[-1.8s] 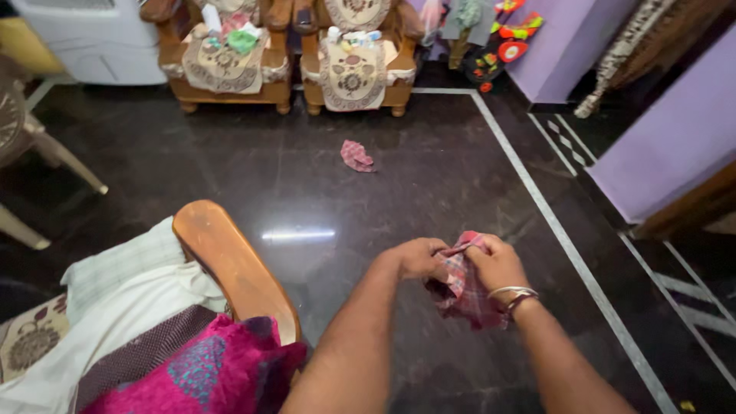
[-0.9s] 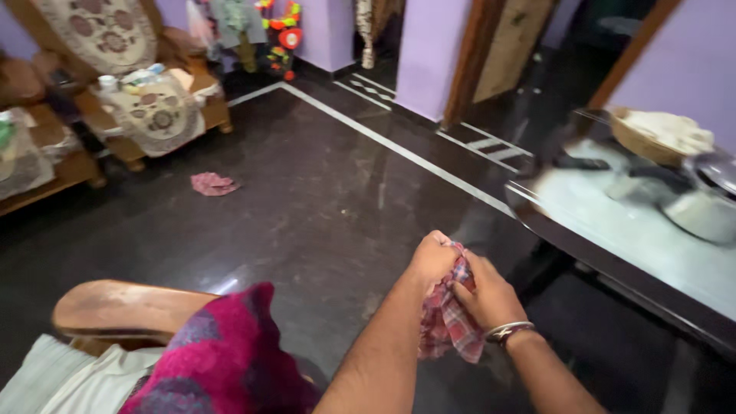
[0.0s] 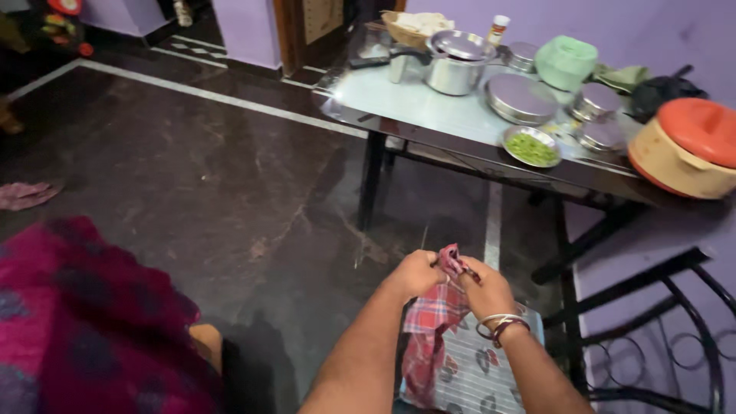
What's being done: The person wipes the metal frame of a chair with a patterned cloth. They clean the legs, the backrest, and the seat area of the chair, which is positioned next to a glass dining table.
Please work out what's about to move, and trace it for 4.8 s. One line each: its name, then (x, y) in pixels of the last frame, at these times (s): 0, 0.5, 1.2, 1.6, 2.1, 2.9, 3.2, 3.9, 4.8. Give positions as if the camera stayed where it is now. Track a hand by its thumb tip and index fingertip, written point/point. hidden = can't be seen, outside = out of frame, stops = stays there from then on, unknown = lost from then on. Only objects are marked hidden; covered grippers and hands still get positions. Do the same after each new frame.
red plaid cloth: (432, 316) (528, 307) (593, 310) (605, 299) (559, 286) (366, 252) (334, 225) (355, 225) (385, 254)
black metal chair with patterned seat: (563, 351) (563, 351) (597, 363) (591, 349) (564, 324) (449, 274) (425, 264) (432, 265) (425, 268)
left hand: (445, 279)/(447, 269) (554, 278)/(536, 272) (620, 282)/(605, 277) (632, 270)/(627, 253) (577, 256)/(577, 220) (428, 212)/(433, 173) (398, 196)/(412, 155) (413, 203)/(421, 171) (378, 224)/(377, 221)
right hand: (461, 272)/(458, 258) (611, 353)/(662, 342) (726, 372)/outside (718, 346)/(724, 340) (634, 283)/(642, 279) (515, 223)/(513, 207) (491, 218)/(492, 194) (519, 227)/(521, 223) (419, 246)/(432, 230)

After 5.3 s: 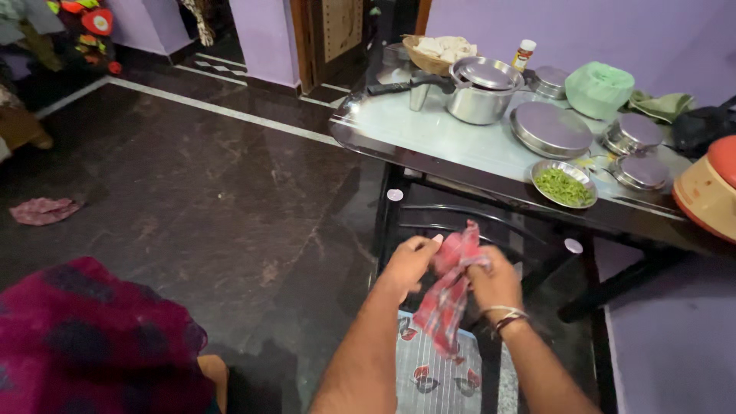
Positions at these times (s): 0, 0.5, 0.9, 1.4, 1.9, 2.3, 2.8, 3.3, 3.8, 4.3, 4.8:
red plaid cloth: (451, 285) (448, 239) (459, 226) (410, 227) (418, 228) (432, 226) (482, 239) (510, 251) (477, 230) (466, 227) (427, 218)
black metal chair with patterned seat: (449, 328) (449, 328) (452, 305) (425, 297) (423, 297) (420, 298) (424, 296) (427, 297) (428, 288) (424, 284) (419, 284)
left hand: (440, 241)/(438, 253) (442, 236)/(449, 231) (424, 206)/(412, 199) (397, 204)/(397, 207) (397, 203)/(399, 208) (394, 203)/(397, 209) (395, 202)/(397, 209) (391, 207)/(393, 210) (396, 208)/(395, 196) (400, 215)/(395, 202) (401, 217)/(396, 200)
right hand: (471, 264)/(471, 254) (455, 258)/(460, 231) (477, 220)/(480, 195) (408, 217)/(408, 208) (431, 211)/(424, 203) (454, 212)/(444, 200) (511, 238)/(509, 220) (533, 238)/(535, 231) (494, 216)/(490, 203) (474, 217)/(470, 198) (432, 205)/(422, 193)

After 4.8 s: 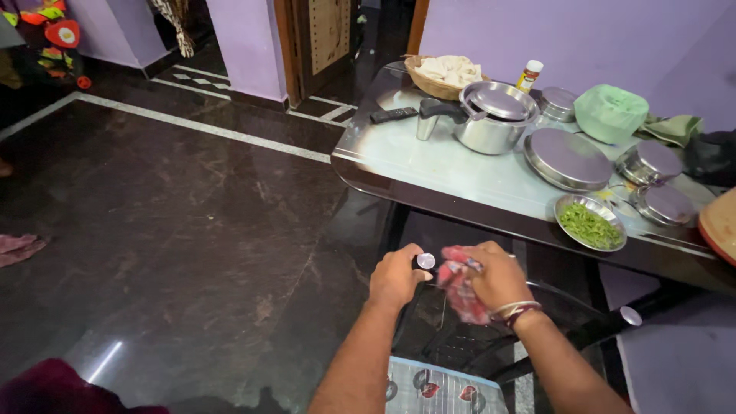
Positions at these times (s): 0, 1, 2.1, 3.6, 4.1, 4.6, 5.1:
red plaid cloth: (460, 283) (448, 290) (441, 276) (481, 292) (531, 306) (547, 314) (604, 323)
black metal chair with patterned seat: (451, 361) (451, 364) (454, 367) (461, 369) (480, 377) (482, 379) (486, 382)
left hand: (427, 278)/(419, 256) (428, 276)/(420, 260) (422, 261)/(418, 260) (425, 261)/(412, 256) (477, 280)/(468, 258) (482, 277)/(476, 278) (489, 278)/(472, 273)
right hand: (466, 267)/(453, 252) (466, 272)/(453, 259) (441, 271)/(439, 260) (500, 289)/(489, 276) (558, 307)/(555, 287) (571, 315)/(570, 293) (622, 329)/(637, 309)

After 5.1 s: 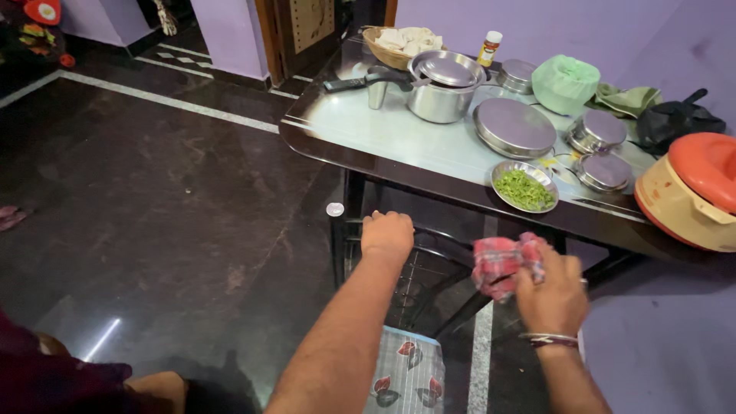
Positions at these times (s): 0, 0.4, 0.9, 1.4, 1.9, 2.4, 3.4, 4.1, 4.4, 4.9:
red plaid cloth: (503, 265) (498, 273) (464, 257) (444, 281) (444, 272) (433, 266) (385, 264) (364, 264) (347, 272) (345, 253)
black metal chair with patterned seat: (408, 325) (409, 324) (412, 324) (402, 321) (397, 318) (391, 318) (370, 311) (355, 309) (342, 307) (332, 307)
left hand: (411, 230)/(399, 227) (411, 229)/(400, 228) (413, 229)/(402, 228) (409, 232)/(400, 233) (407, 233)/(403, 238) (390, 229)/(387, 222) (356, 229)/(350, 217) (346, 235)/(356, 222) (365, 218)/(361, 225) (361, 211)/(361, 226)
right hand: (517, 270)/(530, 250) (518, 277)/(524, 261) (477, 266)/(484, 253) (465, 288)/(475, 275) (458, 270)/(463, 266) (451, 274)/(460, 265) (399, 270)/(400, 249) (372, 266)/(370, 250) (361, 268)/(368, 257) (342, 258)/(348, 242)

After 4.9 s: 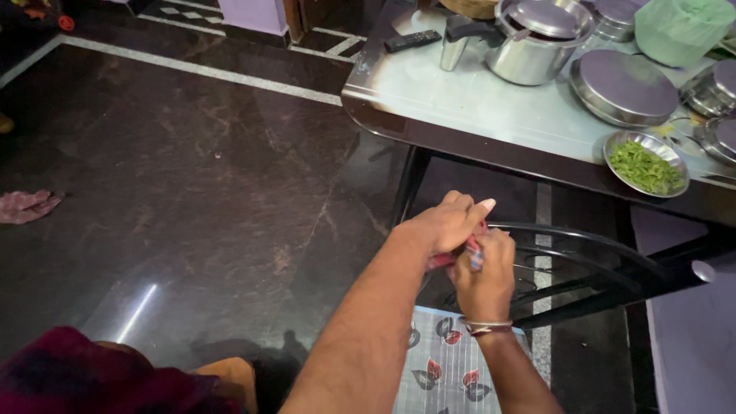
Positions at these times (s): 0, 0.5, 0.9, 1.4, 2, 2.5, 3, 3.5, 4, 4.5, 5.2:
red plaid cloth: (467, 251) (487, 237) (485, 257) (464, 236) (464, 238) (460, 250) (436, 266) (412, 252) (446, 234) (437, 241) (432, 255)
black metal chair with patterned seat: (453, 313) (458, 318) (463, 326) (483, 330) (475, 332) (469, 329) (466, 330) (482, 322) (479, 322) (474, 319) (471, 317)
left hand: (488, 201)/(472, 214) (492, 209)/(479, 210) (486, 211)/(477, 194) (428, 234)/(433, 226) (410, 238)/(439, 233) (406, 243)/(433, 234) (421, 256)/(419, 250) (455, 243)/(441, 229) (468, 238)/(440, 217) (455, 255)/(423, 229) (444, 266)/(426, 249)
right hand: (461, 255)/(472, 238) (452, 273)/(444, 245) (452, 284)/(440, 269) (467, 272)/(448, 253) (470, 274)/(448, 253) (454, 284)/(438, 264) (456, 298)/(447, 280) (504, 252)/(504, 231) (507, 255)/(503, 239) stops

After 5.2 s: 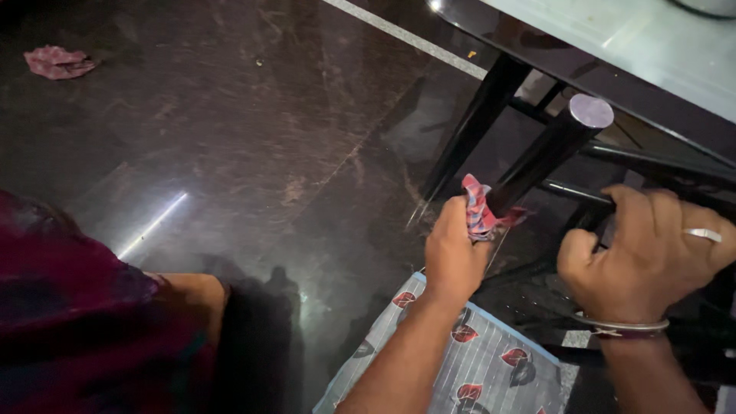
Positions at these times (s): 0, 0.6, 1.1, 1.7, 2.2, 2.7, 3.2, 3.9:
red plaid cloth: (481, 212) (439, 246) (451, 234) (653, 254) (598, 203) (601, 227) outside outside
black metal chair with patterned seat: (512, 313) (511, 297) (527, 298) (573, 344) (577, 339) (587, 348) (654, 375) (639, 359)
left hand: (493, 233)/(475, 201) (456, 256)/(437, 244) (457, 244)/(447, 229) (609, 215)/(617, 216) (596, 171)/(556, 147) (581, 177)/(550, 153) (711, 258)/(730, 195) (684, 236)/(680, 219)
right hand: (607, 244)/(613, 221) (598, 232)/(611, 214) (593, 223)/(611, 201) (633, 300)/(686, 247) (607, 243)/(607, 189) (615, 268)/(628, 234) outside outside

